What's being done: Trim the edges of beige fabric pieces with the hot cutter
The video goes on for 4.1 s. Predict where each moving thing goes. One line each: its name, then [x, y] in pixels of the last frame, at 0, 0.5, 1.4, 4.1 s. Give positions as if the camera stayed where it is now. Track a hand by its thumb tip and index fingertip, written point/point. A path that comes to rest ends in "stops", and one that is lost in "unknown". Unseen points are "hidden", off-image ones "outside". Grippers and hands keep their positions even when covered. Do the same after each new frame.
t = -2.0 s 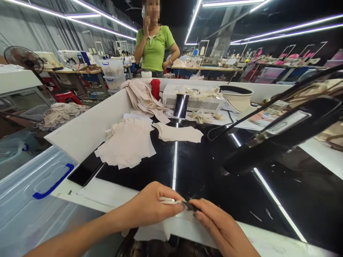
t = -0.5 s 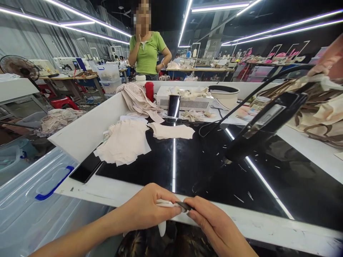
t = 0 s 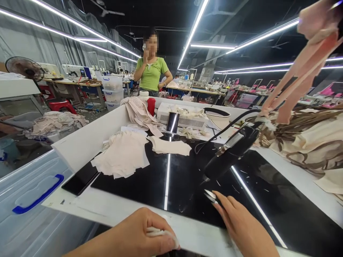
teal thread snips: [215, 200] [217, 182] stops
beige fabric piece: [160, 235] [164, 217] [171, 146] [170, 147]
beige fabric piece: [122, 153] [122, 153] [122, 153] [151, 178]
left hand: [176, 247]/[176, 255] [174, 202]/[177, 209] [160, 142]/[164, 143] [156, 158]/[149, 163]
right hand: [214, 207]/[213, 193] [168, 237]/[162, 207] [183, 143]/[180, 144] [182, 180]/[166, 186]

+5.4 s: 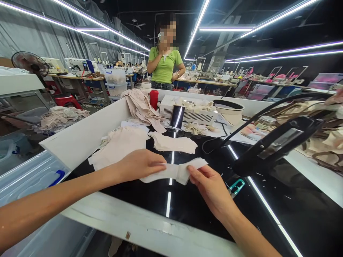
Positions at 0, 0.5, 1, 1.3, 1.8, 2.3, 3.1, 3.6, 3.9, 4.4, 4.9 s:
beige fabric piece: [174, 171] [163, 191] [163, 196] [168, 198] [165, 200] [164, 200] stops
left hand: [163, 168]/[163, 171] [165, 190]/[162, 192] [175, 198]/[179, 202] [183, 200]/[185, 203] [192, 200]/[191, 198] [190, 197]/[191, 196] [184, 193]/[188, 195] stops
right hand: [188, 167]/[187, 170] [184, 212]/[177, 206] [255, 204]/[266, 183] [245, 154]/[258, 148] [212, 145]/[222, 140] [212, 146]/[219, 139] [210, 150]/[217, 140] [210, 150]/[217, 140] [210, 149]/[218, 139] [209, 149]/[217, 139] [207, 149]/[215, 139]

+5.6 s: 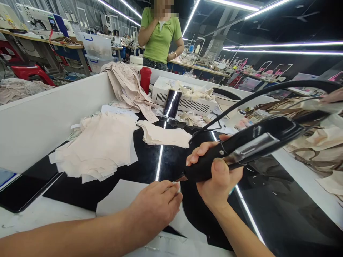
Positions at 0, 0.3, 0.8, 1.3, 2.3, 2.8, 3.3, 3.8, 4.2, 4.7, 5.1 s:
beige fabric piece: [150, 203] [149, 204] [139, 190] stops
left hand: [177, 198]/[179, 195] [175, 197]/[177, 196] [170, 187]/[177, 186] [188, 216]/[189, 213] [181, 215]/[184, 206] [183, 217]/[186, 208] [183, 217]/[186, 206] [186, 218]/[192, 209] [185, 221]/[190, 210] [187, 225]/[189, 210] [187, 224]/[189, 209]
right hand: [212, 155]/[221, 139] [213, 153]/[223, 139] [277, 190]/[281, 167] [277, 207]/[275, 174] [288, 210]/[282, 175] [273, 200]/[277, 172] [275, 203]/[277, 173] [276, 206]/[277, 175] [278, 206]/[280, 175] [276, 202]/[277, 174] [272, 199]/[275, 172]

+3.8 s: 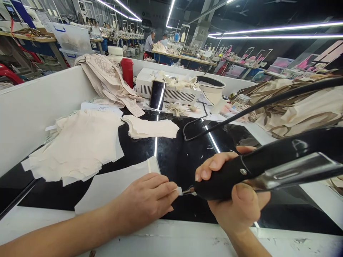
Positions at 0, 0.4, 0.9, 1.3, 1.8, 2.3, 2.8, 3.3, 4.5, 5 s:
left hand: [173, 204]/[178, 194] [173, 207]/[177, 195] [175, 209]/[177, 196] [175, 209]/[176, 195] [174, 210]/[177, 196] [174, 210]/[177, 195] [175, 211]/[178, 196] [173, 209]/[177, 194] [162, 187]/[169, 189] unknown
right hand: [236, 179]/[241, 151] [238, 178]/[244, 151] [236, 174]/[242, 150] [234, 172]/[241, 148] [227, 165]/[235, 143] [233, 167]/[242, 145] [227, 163]/[237, 143] [231, 169]/[238, 148] [229, 170]/[240, 150] [222, 158]/[232, 160]

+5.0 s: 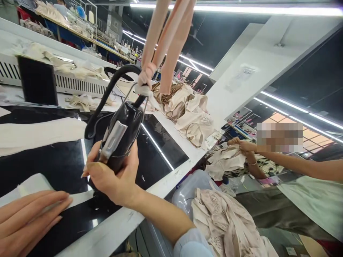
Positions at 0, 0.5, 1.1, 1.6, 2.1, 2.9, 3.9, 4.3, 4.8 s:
beige fabric piece: outside outside outside outside outside outside [24, 229] [45, 226] [30, 241]
right hand: [84, 153]/[111, 149] [90, 162]/[113, 141] [67, 153]/[92, 129] [71, 152]/[95, 129] [83, 152]/[103, 131] [91, 160]/[110, 135] [102, 141]/[117, 126] [86, 138]/[106, 125] [78, 138]/[100, 128]

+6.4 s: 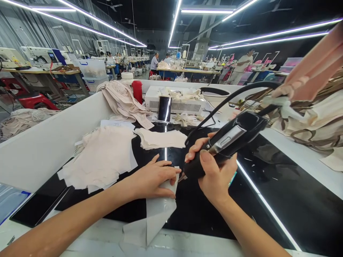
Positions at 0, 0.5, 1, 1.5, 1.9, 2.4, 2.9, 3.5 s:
beige fabric piece: [159, 205] [159, 204] [159, 205] [158, 205] [158, 205] [161, 208] [162, 207] [164, 197]
left hand: [174, 200]/[170, 188] [173, 200]/[170, 188] [173, 200]/[170, 188] [172, 202]/[170, 189] [170, 196]/[168, 188] [164, 200]/[167, 197] [166, 201]/[169, 198] [158, 200]/[167, 202]
right hand: [197, 149]/[210, 140] [199, 150]/[212, 141] [198, 150]/[211, 141] [198, 160]/[209, 149] [200, 161]/[212, 147] [191, 161]/[205, 149] [194, 163]/[206, 148] [199, 159]/[211, 146]

